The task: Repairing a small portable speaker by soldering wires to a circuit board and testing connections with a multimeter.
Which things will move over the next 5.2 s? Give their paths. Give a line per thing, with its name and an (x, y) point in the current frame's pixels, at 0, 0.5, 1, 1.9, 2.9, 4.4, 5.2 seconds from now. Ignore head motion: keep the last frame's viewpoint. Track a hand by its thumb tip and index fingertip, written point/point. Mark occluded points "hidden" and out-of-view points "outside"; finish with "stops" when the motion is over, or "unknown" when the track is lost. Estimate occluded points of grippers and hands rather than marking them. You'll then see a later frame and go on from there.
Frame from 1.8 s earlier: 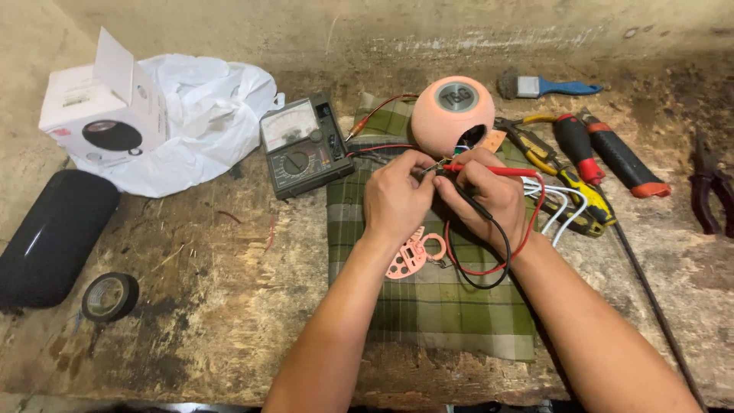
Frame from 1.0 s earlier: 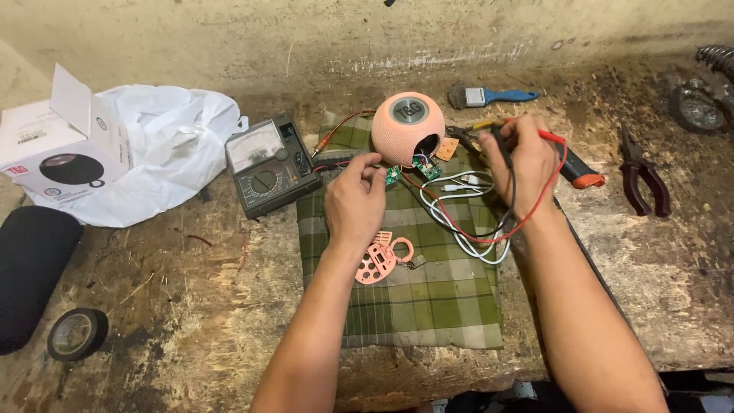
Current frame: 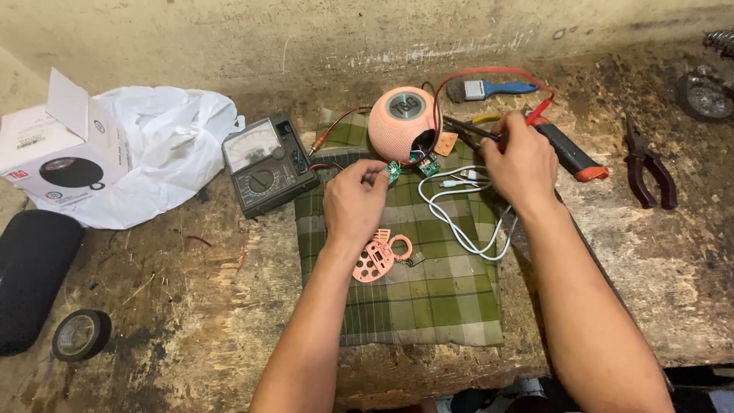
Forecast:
red multimeter probe: (537, 111) (526, 110) (584, 126) (564, 225) stops
screwdriver with amber handle: hidden hidden hidden (550, 112) (492, 160) (459, 177) (458, 175)
right hand: (489, 143)/(501, 137) (511, 117)/(544, 74) (524, 144)/(512, 139) (573, 102)/(578, 97) (481, 155)/(505, 147) (428, 164)/(457, 167) (425, 162)/(448, 166)

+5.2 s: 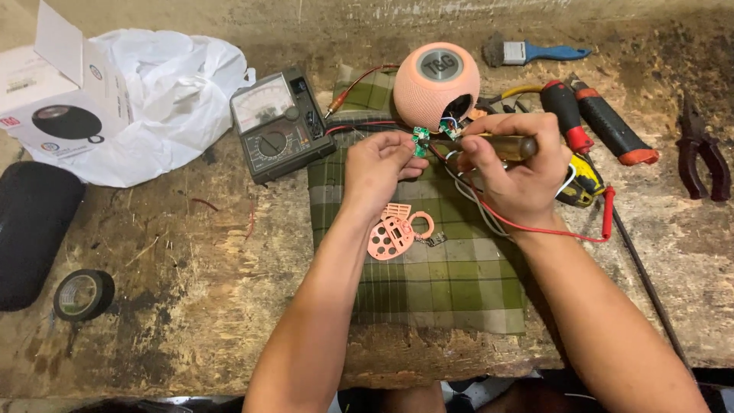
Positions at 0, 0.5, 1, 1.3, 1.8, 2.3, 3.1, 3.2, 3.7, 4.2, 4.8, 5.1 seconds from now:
screwdriver with amber handle: (502, 148) (508, 141) (517, 137) (523, 134) (521, 137) (522, 140) (514, 151) (514, 151) (511, 144) (512, 142) (516, 141) (522, 138)
left hand: (408, 143)/(411, 138) (418, 145)/(422, 143) (421, 144)/(424, 142) (422, 144)/(425, 141) (422, 145)/(425, 140) (423, 145)/(426, 141) (415, 141)/(417, 135) (415, 140)/(417, 134) (415, 143)/(417, 138) (417, 144)/(419, 140) stops
right hand: (464, 130)/(491, 137) (485, 127)/(515, 125) (491, 120)/(522, 121) (495, 118)/(526, 119) (495, 120)/(529, 120) (494, 125)/(528, 124) (481, 130)/(508, 138) (479, 131)/(505, 140) (476, 126)/(500, 135) (478, 124)/(502, 133) (482, 125)/(506, 132) (484, 120)/(508, 125)

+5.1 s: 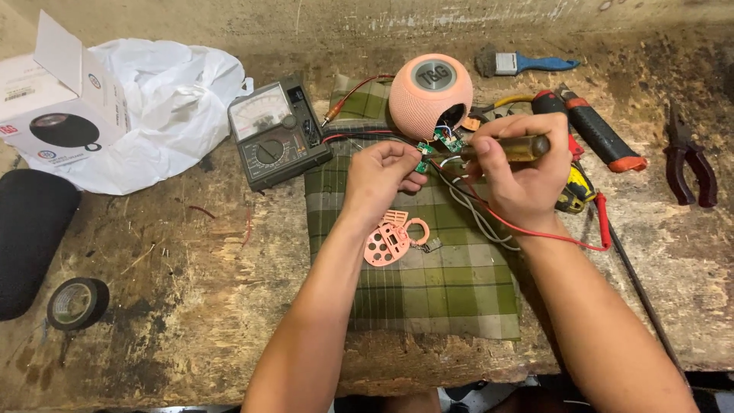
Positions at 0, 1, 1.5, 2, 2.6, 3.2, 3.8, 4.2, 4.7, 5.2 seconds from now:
screwdriver with amber handle: (514, 149) (488, 140) (496, 139) (490, 143) stops
left hand: (416, 155)/(418, 154) (411, 150)/(412, 148) (410, 150)/(414, 149) (419, 159)/(419, 155) (413, 158)/(414, 144) (441, 165)/(431, 138) (414, 154)/(423, 138) (403, 151)/(414, 137) (407, 156)/(417, 141) (436, 183)/(447, 143)
right hand: (477, 132)/(500, 137) (477, 144)/(477, 136) (476, 148)/(476, 136) (465, 149)/(461, 124) (471, 144)/(476, 122) (463, 148)/(461, 130) (466, 143)/(458, 128) stops

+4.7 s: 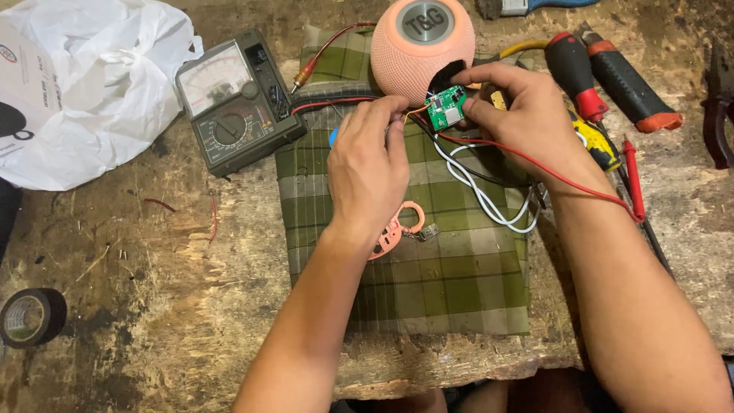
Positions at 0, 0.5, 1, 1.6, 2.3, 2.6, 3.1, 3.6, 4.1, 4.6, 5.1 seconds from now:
red multimeter probe: (633, 180) (633, 180) (633, 180) (633, 180) (633, 180) (633, 180) (633, 180) (633, 180) (686, 182) (528, 121) (502, 143)
screwdriver with amber handle: (498, 100) (497, 100) (493, 103) (493, 102) (608, 30) (532, 73) stops
left hand: (395, 125)/(406, 106) (431, 156)/(444, 106) (438, 160)/(436, 109) (436, 161)/(436, 110) (412, 133)/(411, 79) (404, 134)/(402, 72) (402, 144)/(407, 85) (400, 131)/(390, 84) (313, 114)/(310, 71) (297, 112)/(289, 69) (340, 106)/(334, 70)
right hand: (468, 107)/(454, 85) (467, 104)/(454, 84) (464, 108)/(451, 89) (465, 103)/(454, 85) (628, 9)/(635, 13) (548, 62)/(547, 51) (530, 147)/(528, 108) (684, 290)/(684, 271) (698, 221)/(670, 198) (533, 113)/(539, 83) (550, 102)/(551, 70)

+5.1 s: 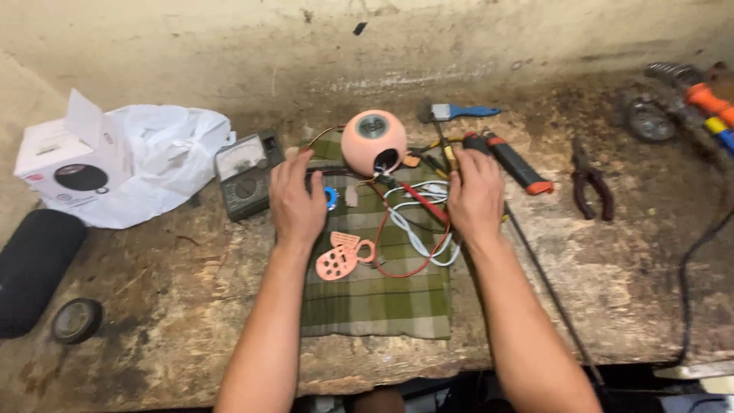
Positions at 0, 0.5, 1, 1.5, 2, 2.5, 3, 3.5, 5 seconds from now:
piece of red wire: (321, 134) (332, 135) (330, 103) (343, 113) (353, 123) (409, 142) (412, 157) (398, 168) (396, 138)
yellow-handled pliers: (431, 157) (431, 157) (431, 157) (431, 157) (444, 122) (443, 138) (417, 160) (412, 160) (547, 150)
left hand: (316, 174)/(312, 153) (323, 139)/(320, 133) (322, 145)/(323, 145) (326, 158)/(337, 152) (349, 164)/(353, 159) (375, 169)/(377, 166) (382, 179)/(387, 171) (383, 182)/(386, 176) (375, 175)/(377, 169)
right hand: (453, 175)/(449, 156) (447, 185)/(448, 172) (447, 186)/(451, 175) (460, 172)/(467, 156) (463, 134)/(463, 119) (426, 149)/(435, 153) (393, 175)/(412, 169) (391, 176)/(406, 166) (543, 137)/(549, 138)

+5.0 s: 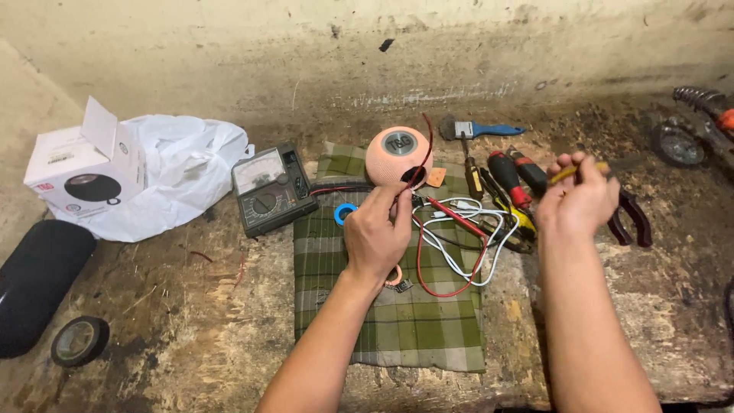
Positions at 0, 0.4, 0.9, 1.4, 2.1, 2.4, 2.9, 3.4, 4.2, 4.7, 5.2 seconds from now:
piece of red wire: (427, 155) (438, 173) (443, 167) (421, 190) (412, 168) (397, 160) (404, 158) (407, 158) (403, 145) stops
yellow-handled pliers: (583, 170) (497, 153) (505, 152) (456, 167) (459, 169) (416, 190) (418, 189) (421, 188) (412, 192) stops
left hand: (404, 193)/(405, 187) (412, 192)/(413, 189) (405, 190)/(411, 184) (415, 194)/(416, 188) (398, 184)/(403, 177) (384, 179)/(387, 168) (390, 182)/(393, 173) (392, 184)/(396, 177) (386, 178)/(392, 168) stops
right hand: (578, 156)/(584, 157) (469, 162)/(488, 163) (482, 156)/(500, 156) (434, 181)/(453, 175) (446, 174)/(453, 177) (414, 196)/(414, 198) (412, 195)/(411, 198) (422, 194)/(419, 204) (414, 203)/(413, 202) (414, 203)/(418, 206) (413, 204)/(416, 208)

